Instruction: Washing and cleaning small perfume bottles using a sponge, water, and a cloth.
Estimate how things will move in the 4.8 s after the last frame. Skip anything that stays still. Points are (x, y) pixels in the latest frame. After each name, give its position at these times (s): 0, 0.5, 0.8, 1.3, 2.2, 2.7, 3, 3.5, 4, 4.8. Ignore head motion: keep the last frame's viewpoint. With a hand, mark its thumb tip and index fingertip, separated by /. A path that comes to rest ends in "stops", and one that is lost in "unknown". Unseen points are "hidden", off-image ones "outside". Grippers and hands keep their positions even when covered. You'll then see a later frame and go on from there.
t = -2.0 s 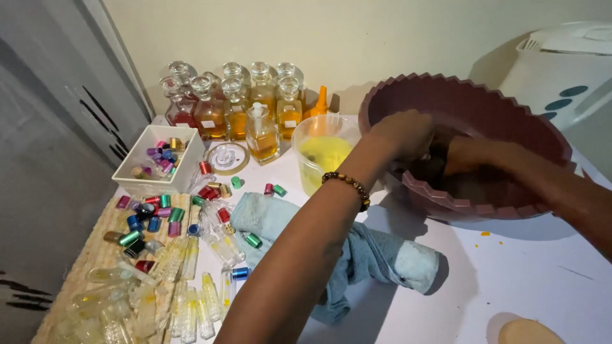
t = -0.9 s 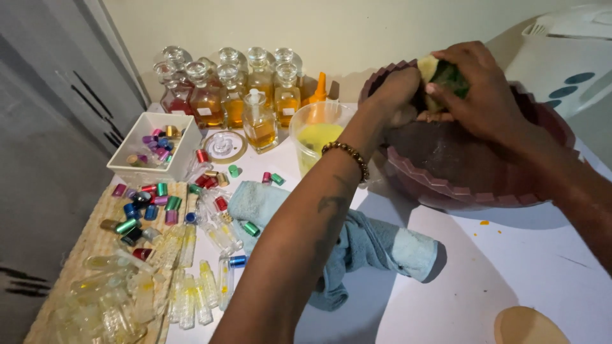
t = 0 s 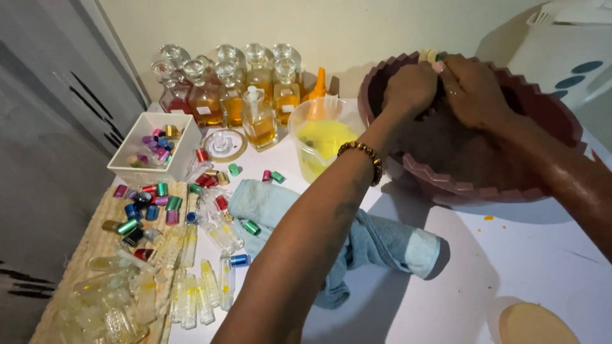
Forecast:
yellow and green sponge: (430, 58) (436, 58) (438, 53) (434, 54) (458, 45) (451, 48) (457, 44) (463, 56) (449, 62) (451, 57)
small clear glass perfume bottle: hidden hidden hidden hidden (443, 56) (442, 55) (442, 55) (431, 56) (424, 49) (442, 75)
left hand: (424, 53)/(428, 87) (426, 52)/(430, 86) (428, 53)/(430, 74) (429, 55)/(427, 76) (447, 51)/(437, 75) (437, 72)/(438, 64) (450, 69)/(443, 66) (443, 56)/(428, 66) (431, 56)/(423, 42) (457, 79)/(456, 84)
right hand: (436, 64)/(448, 84) (441, 69)/(455, 78) (441, 75)/(444, 75) (443, 72)/(450, 81) (456, 44)/(462, 71) (439, 54)/(436, 63) (450, 45)/(455, 73) (452, 53)/(464, 79) (442, 57)/(438, 77) (459, 39)/(467, 73)

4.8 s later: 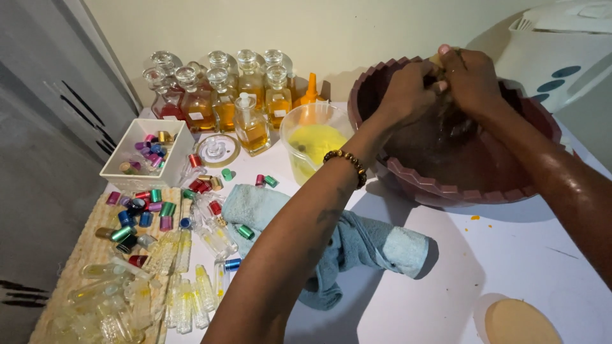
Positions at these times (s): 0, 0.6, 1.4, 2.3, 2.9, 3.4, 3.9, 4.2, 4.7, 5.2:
yellow and green sponge: (438, 63) (464, 129) (421, 56) (441, 137) (437, 117) (434, 100) (446, 64) (419, 73) (429, 63) (428, 59)
small clear glass perfume bottle: (429, 81) (425, 75) hidden (409, 74) (421, 97) (419, 98) (418, 85) hidden hidden hidden
left hand: (445, 84)/(444, 89) (427, 99)/(430, 54) (418, 75)/(415, 60) (413, 84)/(413, 68) (412, 90)/(415, 76) (408, 86)/(411, 75) (409, 74)/(414, 81) (390, 87)/(396, 95) (421, 75)/(419, 82) (419, 71)/(413, 84)
right hand: (445, 47)/(454, 79) (454, 110)/(446, 81) (421, 63)/(424, 44) (446, 147)/(442, 139) (434, 120)/(435, 118) (446, 98)/(445, 103) (464, 56)/(459, 64) (420, 91)/(419, 57) (436, 57)/(450, 83) (427, 62)/(433, 88)

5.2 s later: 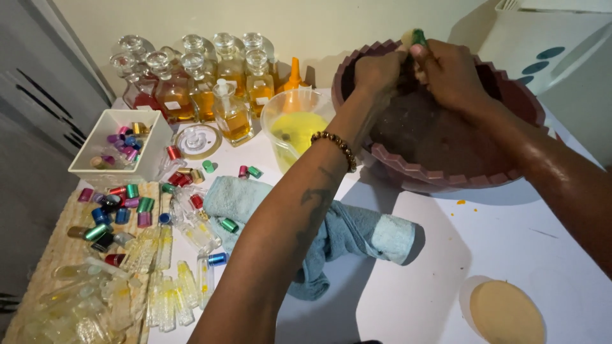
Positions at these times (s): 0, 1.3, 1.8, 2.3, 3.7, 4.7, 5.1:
yellow and green sponge: (414, 41) (436, 125) (419, 21) (429, 55) (427, 126) (413, 30) (414, 33)
left hand: (405, 54)/(399, 69) (394, 62)/(390, 75) (422, 36)/(414, 72) (417, 54)/(420, 46) (387, 61)/(386, 73) (403, 47)/(407, 45) (414, 35)/(414, 56)
right hand: (413, 45)/(419, 72) (431, 105)/(431, 109) (427, 21)/(419, 42) (428, 52)/(413, 56) (427, 95)/(423, 94) (409, 35)/(413, 56) (415, 36)/(426, 70)

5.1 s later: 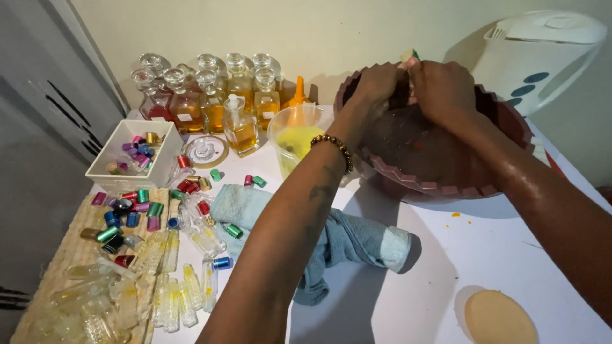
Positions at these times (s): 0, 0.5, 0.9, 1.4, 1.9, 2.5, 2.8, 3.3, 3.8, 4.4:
yellow and green sponge: (410, 57) (405, 72) (407, 79) (419, 66) (418, 80) (414, 159) (408, 108) (422, 58) hidden hidden
left hand: (410, 60)/(410, 78) (390, 72)/(385, 80) (377, 95)/(386, 88) (409, 52)/(410, 71) (398, 56)/(388, 83) (395, 51)/(382, 79) (389, 47)/(385, 90) (401, 59)/(398, 89) (396, 45)/(402, 91) (406, 64)/(409, 86)
right hand: (411, 60)/(422, 91) (401, 85)/(421, 89) (405, 95)/(407, 67) (407, 68)/(430, 75) (407, 73)/(425, 81) (409, 143)/(418, 149) (410, 90)/(409, 101) (434, 38)/(458, 36) (402, 59)/(410, 74) (416, 79)/(413, 88)

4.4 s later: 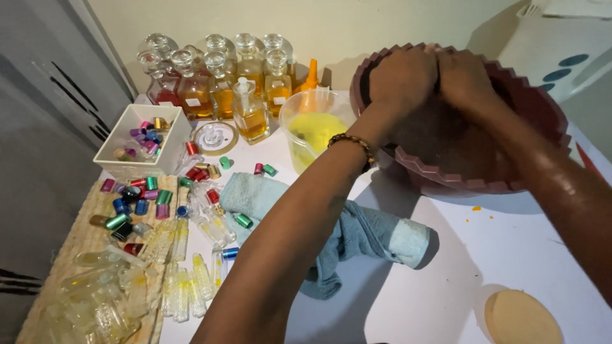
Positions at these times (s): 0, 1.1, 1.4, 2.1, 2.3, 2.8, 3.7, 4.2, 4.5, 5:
yellow and green sponge: hidden (455, 63) (448, 65) (456, 52) (464, 51) (469, 56) (434, 94) (437, 91) (440, 129) (447, 45)
small clear glass perfume bottle: hidden hidden (435, 43) (453, 44) (458, 44) (457, 57) (429, 66) (432, 64) (428, 71) hidden
left hand: (429, 46)/(430, 70) (459, 20)/(440, 55) (432, 14)/(427, 43) (450, 44)/(436, 70) (461, 56)/(454, 56) (455, 54)/(448, 75) (427, 78)/(410, 72) (441, 76)/(417, 79) (410, 81)/(410, 70) (443, 49)/(456, 65)
right hand: (437, 64)/(433, 74) (468, 17)/(441, 36) (457, 33)/(450, 32) (465, 27)/(467, 61) (481, 15)/(475, 62) (488, 19)/(485, 69) (437, 110)/(447, 106) (436, 100)/(445, 103) (438, 121)/(438, 114) (465, 20)/(461, 48)

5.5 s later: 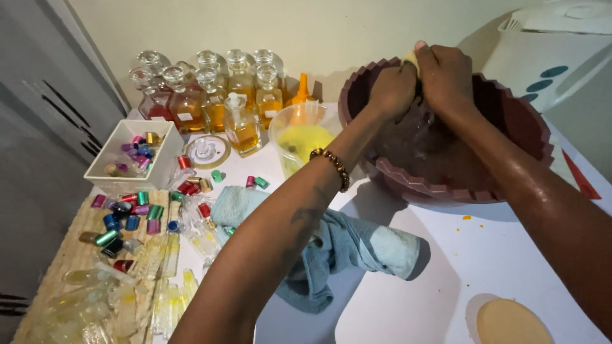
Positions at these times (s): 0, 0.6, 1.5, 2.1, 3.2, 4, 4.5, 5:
yellow and green sponge: (412, 61) (431, 92) (418, 75) (405, 81) (412, 69) (422, 65) (415, 59) (433, 42)
small clear glass perfume bottle: hidden (421, 79) (394, 68) (397, 66) hidden hidden (404, 56) (409, 51)
left hand: (411, 62)/(416, 91) (417, 62)/(406, 92) (395, 72)/(392, 83) (388, 71)/(400, 61) (402, 55)/(395, 80) (408, 59)/(413, 66) (403, 59)/(406, 77) (416, 53)/(397, 56)
right hand: (419, 43)/(434, 76) (422, 61)/(423, 91) (420, 79)/(419, 65) (403, 79)/(402, 65) (418, 54)/(428, 86) (412, 62)/(422, 85) (422, 35)/(429, 72) (445, 16)/(458, 20)

